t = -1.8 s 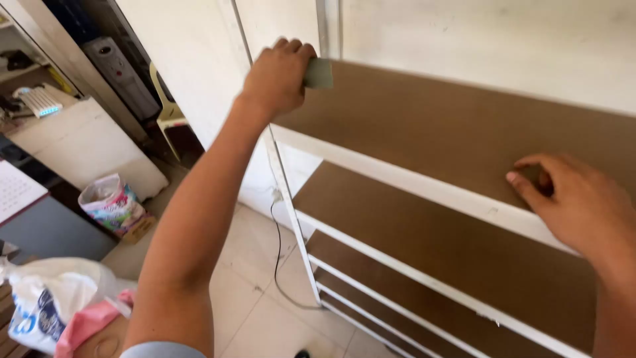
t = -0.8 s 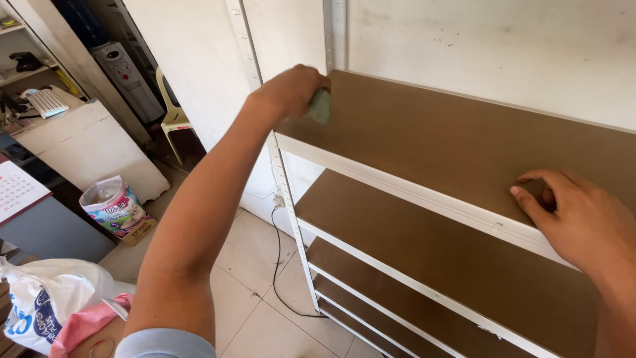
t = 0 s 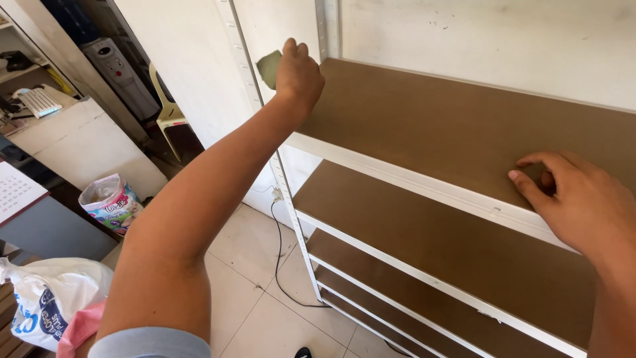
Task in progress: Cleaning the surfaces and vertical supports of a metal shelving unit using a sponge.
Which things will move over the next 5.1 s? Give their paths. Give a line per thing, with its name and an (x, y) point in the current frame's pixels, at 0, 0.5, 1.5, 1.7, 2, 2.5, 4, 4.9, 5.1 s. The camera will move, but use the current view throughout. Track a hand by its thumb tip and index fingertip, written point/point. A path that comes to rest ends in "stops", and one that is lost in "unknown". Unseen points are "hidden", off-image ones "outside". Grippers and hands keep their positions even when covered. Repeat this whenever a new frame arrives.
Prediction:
green sponge: (269, 69) (295, 119) (261, 77) (304, 126) (270, 93) (323, 125) (411, 155) (381, 141) (323, 109)
left hand: (295, 90)/(293, 82) (285, 106)/(286, 111) (290, 84)/(282, 87) (310, 119)/(303, 119) (296, 108)/(287, 108) (310, 118)/(310, 121) (396, 149)/(418, 142) (348, 140)/(387, 124) (305, 117)/(314, 102)
right hand: (519, 177)/(530, 171) (518, 178)/(524, 173) (516, 175)/(524, 173) (515, 175)/(523, 173) (516, 176)/(523, 175) (515, 177)/(523, 176) (506, 175)/(511, 166) (493, 181)/(496, 166) (497, 183)/(499, 168)

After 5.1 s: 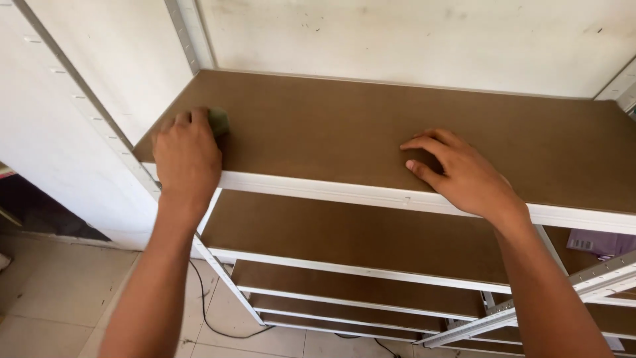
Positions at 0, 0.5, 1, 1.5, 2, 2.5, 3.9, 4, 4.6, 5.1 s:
green sponge: (217, 122) (404, 193) (205, 89) (208, 80) (230, 67) (229, 73) (200, 145) (203, 116) (202, 109) (288, 144)
left hand: (197, 136)/(203, 116) (369, 205)/(409, 184) (192, 97)/(194, 106) (186, 83)/(191, 85) (210, 63)/(223, 52) (216, 62)/(222, 63) (167, 143)/(199, 130) (166, 123)/(191, 103) (170, 123)/(182, 94) (261, 162)/(265, 154)
right hand: (411, 169)/(408, 153) (423, 162)/(412, 148) (423, 161)/(417, 147) (423, 163)/(418, 149) (423, 166)/(417, 148) (425, 167)/(423, 150) (413, 164)/(414, 149) (412, 163)/(414, 148) (415, 163)/(417, 149) (516, 158)/(518, 152)

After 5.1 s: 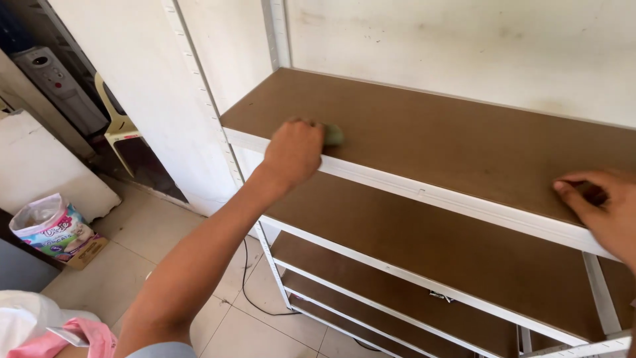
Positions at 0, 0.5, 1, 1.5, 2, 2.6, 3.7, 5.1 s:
green sponge: (332, 135) (319, 132) (433, 216) (269, 85) (362, 136) (336, 133) (285, 66) (248, 97)
left hand: (306, 146)/(312, 140) (305, 140)/(315, 122) (414, 215)/(437, 202) (258, 90)/(257, 86) (360, 152)/(362, 124) (192, 6)/outside (193, 31)/outside (186, 23)/outside
right hand: (560, 186)/(565, 181) (557, 195)/(558, 187) (557, 191)/(555, 178) (555, 192)/(555, 175) (548, 194)/(548, 178) (344, 144)/(337, 115) (294, 76)/(284, 55) (250, 110)/(247, 88)

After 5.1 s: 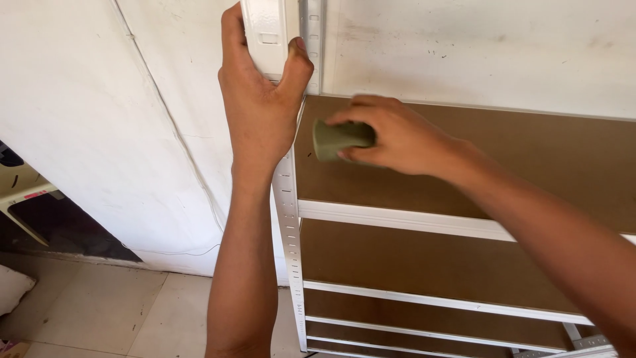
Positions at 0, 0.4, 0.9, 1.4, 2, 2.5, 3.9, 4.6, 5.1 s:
green sponge: (338, 139) (315, 179) (480, 211) (366, 130) (425, 137) (369, 96) (305, 134) (352, 93) (336, 180)
right hand: (346, 156)/(332, 126) (324, 186)/(307, 174) (525, 213)/(472, 220) (384, 141)/(373, 123) (439, 155)/(444, 132) (386, 104)/(389, 100) (322, 140)/(299, 126) (372, 101)/(359, 87) (369, 180)/(336, 169)

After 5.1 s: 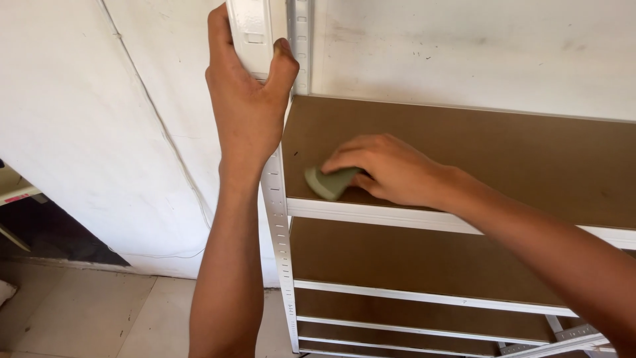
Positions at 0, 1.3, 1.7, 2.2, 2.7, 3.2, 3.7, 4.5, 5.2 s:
green sponge: (328, 181) (323, 209) (423, 101) (369, 114) (345, 136) (400, 131) (364, 100) (421, 144) (385, 107)
left hand: (281, 47)/(258, 6) (277, 50)/(251, 6) (280, 51)/outside (278, 51)/(257, 4) (275, 49)/outside (276, 46)/outside (266, 51)/outside (266, 41)/outside (265, 44)/(260, 9)
right hand: (361, 181)/(327, 170) (353, 210)/(322, 200) (431, 116)/(428, 87) (376, 122)/(362, 103) (366, 145)/(345, 126) (416, 149)/(398, 111) (384, 101)/(371, 92) (432, 158)/(415, 123) (406, 114)/(391, 102)

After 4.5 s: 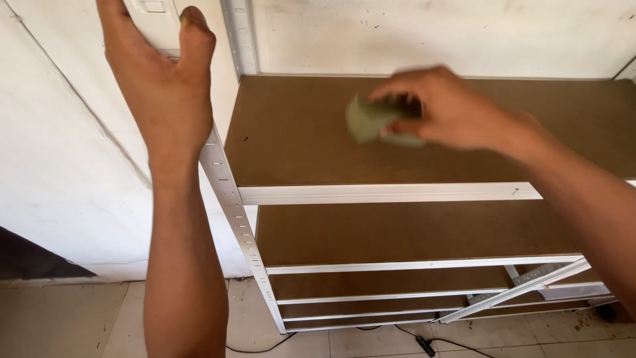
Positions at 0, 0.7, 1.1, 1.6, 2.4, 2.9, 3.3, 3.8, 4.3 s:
green sponge: (378, 121) (343, 85) (367, 164) (426, 131) (388, 84) (437, 169) (423, 131) (433, 99) (412, 80)
left hand: (195, 19)/outside (193, 23)/outside (197, 29)/outside (415, 150)/(420, 77) (367, 91)/(370, 83) (410, 172)/(406, 170) (400, 138)/(402, 128) (413, 120)/(416, 89) (394, 86)/(395, 86)
right hand: (390, 134)/(370, 100) (364, 91)/(349, 79) (396, 167)/(372, 158) (437, 154)/(443, 106) (494, 141)/(490, 125) (491, 140)/(486, 127) (490, 140)/(483, 127) (528, 144)/(520, 127) (559, 152)/(551, 135)

